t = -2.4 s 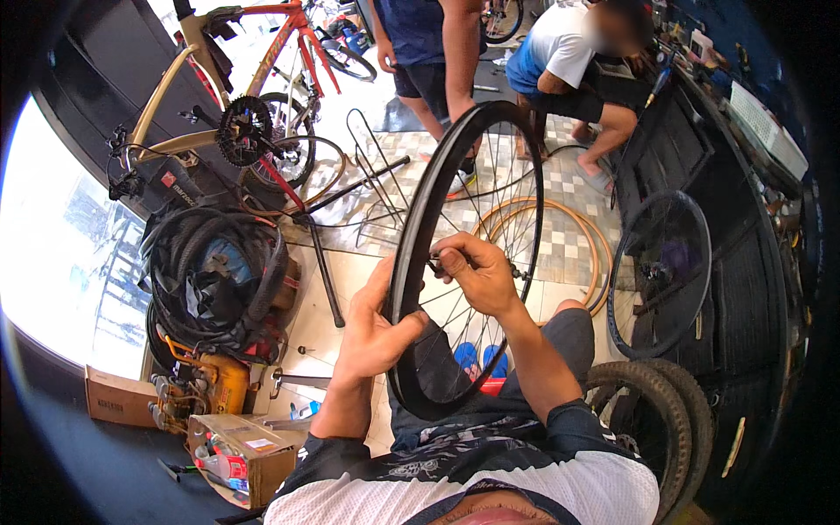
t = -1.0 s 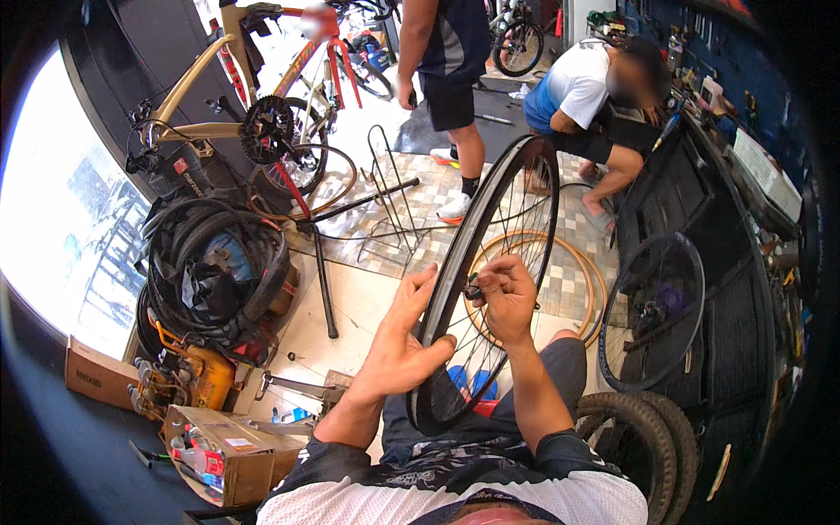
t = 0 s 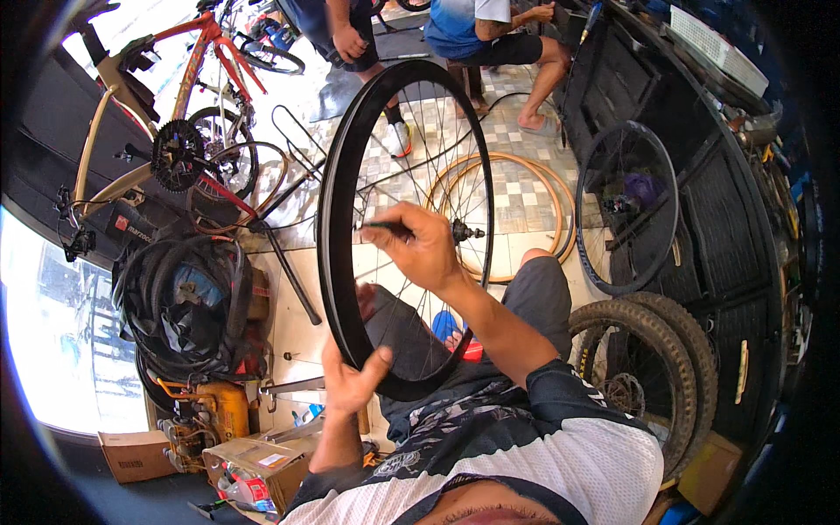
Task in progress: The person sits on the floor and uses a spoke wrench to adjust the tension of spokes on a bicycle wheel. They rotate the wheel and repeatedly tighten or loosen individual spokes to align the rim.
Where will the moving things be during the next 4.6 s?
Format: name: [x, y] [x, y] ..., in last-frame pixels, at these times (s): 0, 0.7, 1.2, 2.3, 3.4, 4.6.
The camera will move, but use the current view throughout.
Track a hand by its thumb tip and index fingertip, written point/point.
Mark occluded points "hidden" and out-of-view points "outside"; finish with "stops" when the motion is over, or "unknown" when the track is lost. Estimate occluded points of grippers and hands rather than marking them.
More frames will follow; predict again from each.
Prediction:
small spoke wrench: [383, 230] [401, 216] [374, 238] [393, 241] [455, 225] [451, 238]
left hand: [390, 349]/[358, 292] [378, 315]/[365, 242] [371, 317]/[354, 252] [388, 324]/[381, 261] [382, 235]/[386, 189] [379, 194]/[368, 167]
right hand: [364, 233]/[372, 224] [404, 225]/[400, 205] [379, 249]/[372, 230] [394, 250]/[402, 233] [431, 217]/[438, 210] [420, 231]/[439, 235]

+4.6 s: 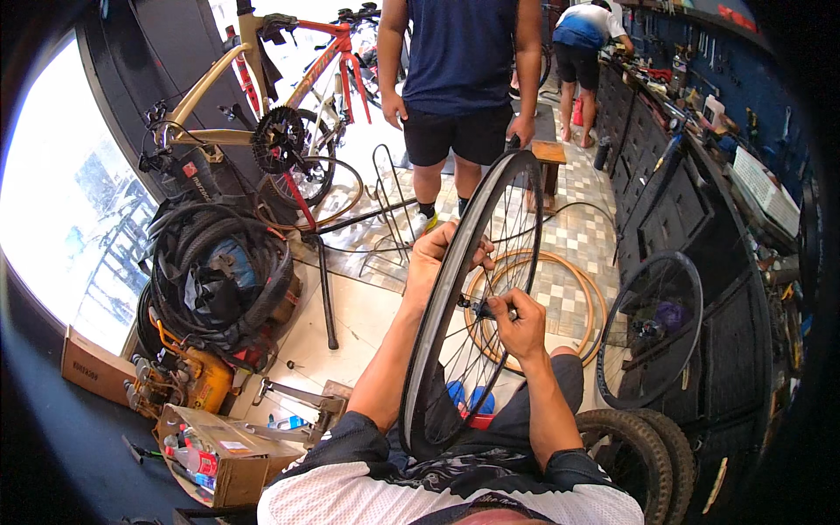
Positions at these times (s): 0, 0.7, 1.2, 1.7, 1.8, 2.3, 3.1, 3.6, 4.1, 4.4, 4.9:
small spoke wrench: [511, 312] [504, 291] [483, 248] [460, 256] [458, 255] [469, 253] [484, 270] [488, 271] stops
left hand: [478, 255]/[477, 231] [425, 287]/[436, 238] [426, 298]/[437, 254] [429, 305]/[443, 260] [427, 307]/[439, 260] [443, 309]/[446, 249] [451, 324]/[456, 259] [458, 324]/[463, 256] [457, 324]/[469, 260] [457, 323]/[470, 261] [464, 325]/[468, 261]
right hand: [489, 298]/[500, 307] [479, 287]/[501, 299] [468, 248]/[469, 230] [459, 248]/[453, 240] [458, 242]/[456, 234] [459, 271]/[471, 250] [495, 262]/[492, 257] [492, 273]/[500, 260] [496, 277]/[506, 259] [490, 280]/[495, 261] [498, 274]/[486, 274]

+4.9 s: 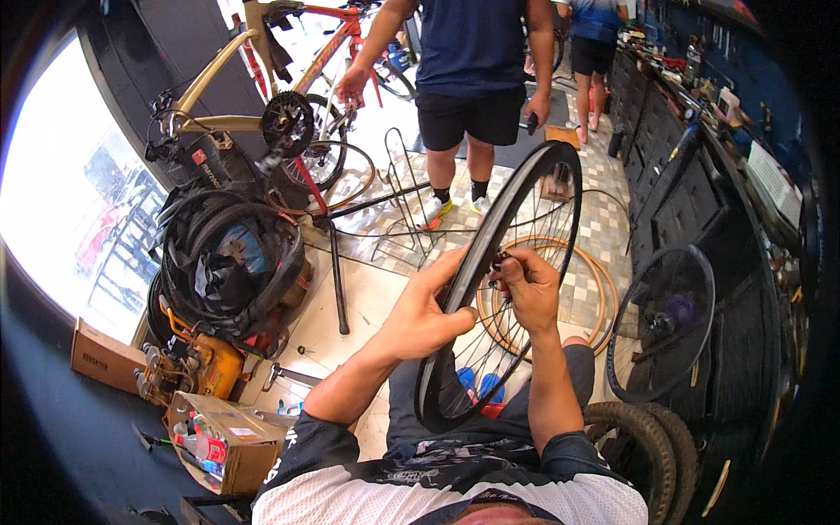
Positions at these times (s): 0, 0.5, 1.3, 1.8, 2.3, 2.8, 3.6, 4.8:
black deep-rim bicycle wheel: [499, 286] [506, 281] [500, 285] [500, 296] [502, 290] [506, 290] [497, 288] [481, 285]
small spoke wrench: [500, 260] [492, 260] [504, 262] [508, 276] [510, 276] [515, 274] [531, 216] [477, 291]
left hand: [473, 314]/[478, 247] [463, 311]/[474, 253] [468, 321]/[475, 250] [471, 332]/[478, 259] [472, 326]/[479, 255] [478, 323]/[487, 256] [453, 368]/[467, 305] [450, 356]/[459, 299]
right hand: [508, 261]/[496, 260] [482, 277]/[494, 244] [487, 277]/[503, 249] [490, 289]/[505, 262] [519, 258]/[508, 268] [526, 264]/[516, 262] [542, 206]/[525, 207] [484, 303]/[482, 291]

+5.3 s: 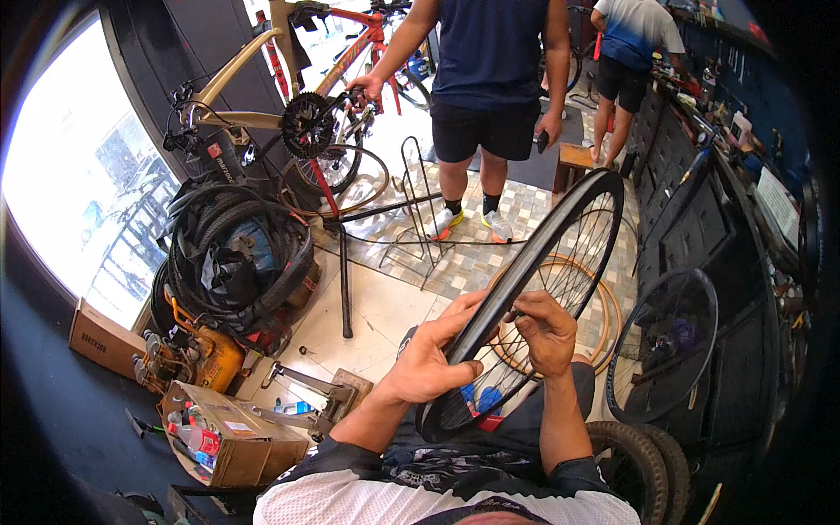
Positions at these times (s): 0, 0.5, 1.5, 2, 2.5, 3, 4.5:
black deep-rim bicycle wheel: [520, 304] [500, 296] [495, 288] [498, 296] [502, 306] [486, 304] [463, 305]
small spoke wrench: [511, 315] [506, 306] [534, 300] [535, 291] [540, 302] [521, 319] [500, 319]
left hand: [476, 368]/[501, 313] [459, 353]/[474, 288] [494, 230]/[513, 198] [487, 246]/[504, 212] [457, 208]/[498, 222] [457, 243]/[482, 225] [454, 251]/[461, 227]
right hand: [513, 323]/[512, 308] [512, 310]/[506, 299] [508, 287]/[505, 279] [511, 270]/[515, 263] [526, 277]/[539, 259] [507, 292]/[518, 269] [476, 296]/[476, 272]

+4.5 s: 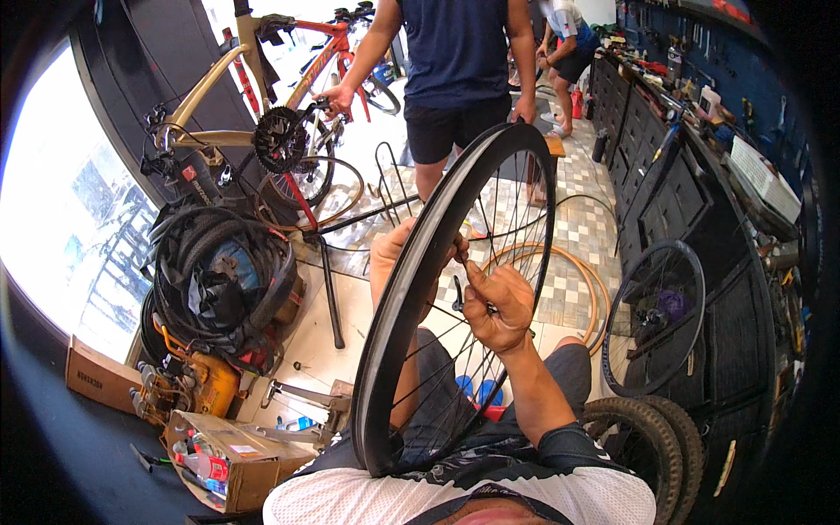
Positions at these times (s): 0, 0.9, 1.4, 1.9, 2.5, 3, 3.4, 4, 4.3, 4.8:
left hand: [439, 248]/[443, 224] [468, 246]/[465, 217] [465, 243]/[466, 224] [465, 246]/[468, 221] [473, 246]/[465, 233] [474, 247]/[471, 232] [470, 246]/[468, 231] [476, 236]/[470, 227] [484, 235]/[473, 223] [471, 241]/[461, 230]
right hand: [465, 289]/[463, 266] [470, 284]/[471, 268] [471, 284]/[472, 262] [472, 286]/[470, 266] [470, 283]/[469, 262] [469, 282]/[469, 259] [466, 285]/[468, 258] [470, 276]/[468, 250] [474, 272]/[474, 252] [462, 273]/[477, 267]

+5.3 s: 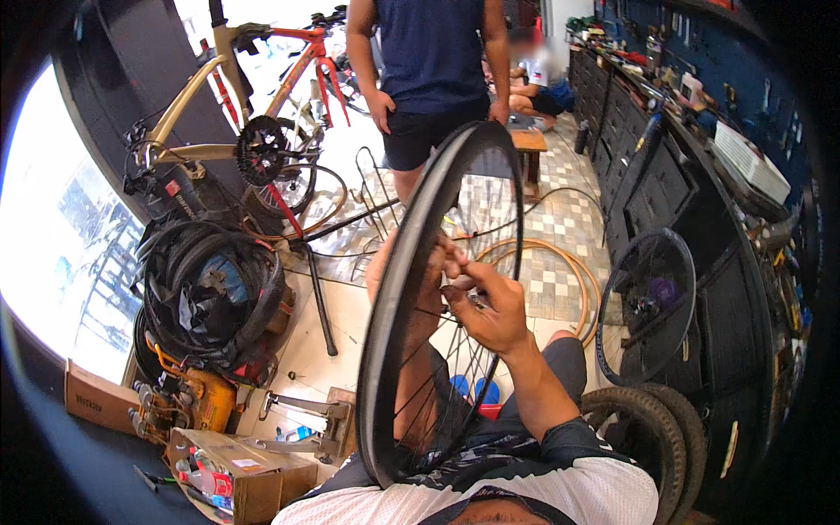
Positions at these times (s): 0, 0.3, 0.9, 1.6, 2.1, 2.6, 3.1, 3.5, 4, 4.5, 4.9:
small spoke wrench: [478, 299] [459, 306] [459, 302] [458, 303] [461, 304] [504, 301] [498, 292] [498, 288] [493, 287] [491, 280] [494, 280]
left hand: [433, 253]/[437, 231] [423, 256]/[434, 234] [409, 248]/[404, 229] [412, 243]/[401, 234] [395, 252]/[405, 237] [412, 245]/[419, 228] [427, 240]/[431, 194] [411, 239]/[442, 202] [433, 205]/[446, 197] [435, 195]/[448, 193] [409, 221]/[434, 205]
right hand: [446, 292]/[454, 275] [436, 305]/[443, 294] [434, 301]/[438, 291] [435, 302]/[438, 292] [435, 303]/[438, 291] [478, 292]/[484, 283] [473, 283]/[480, 263] [475, 278]/[480, 265] [471, 277]/[477, 262] [473, 269]/[474, 262] [478, 270]/[479, 263]

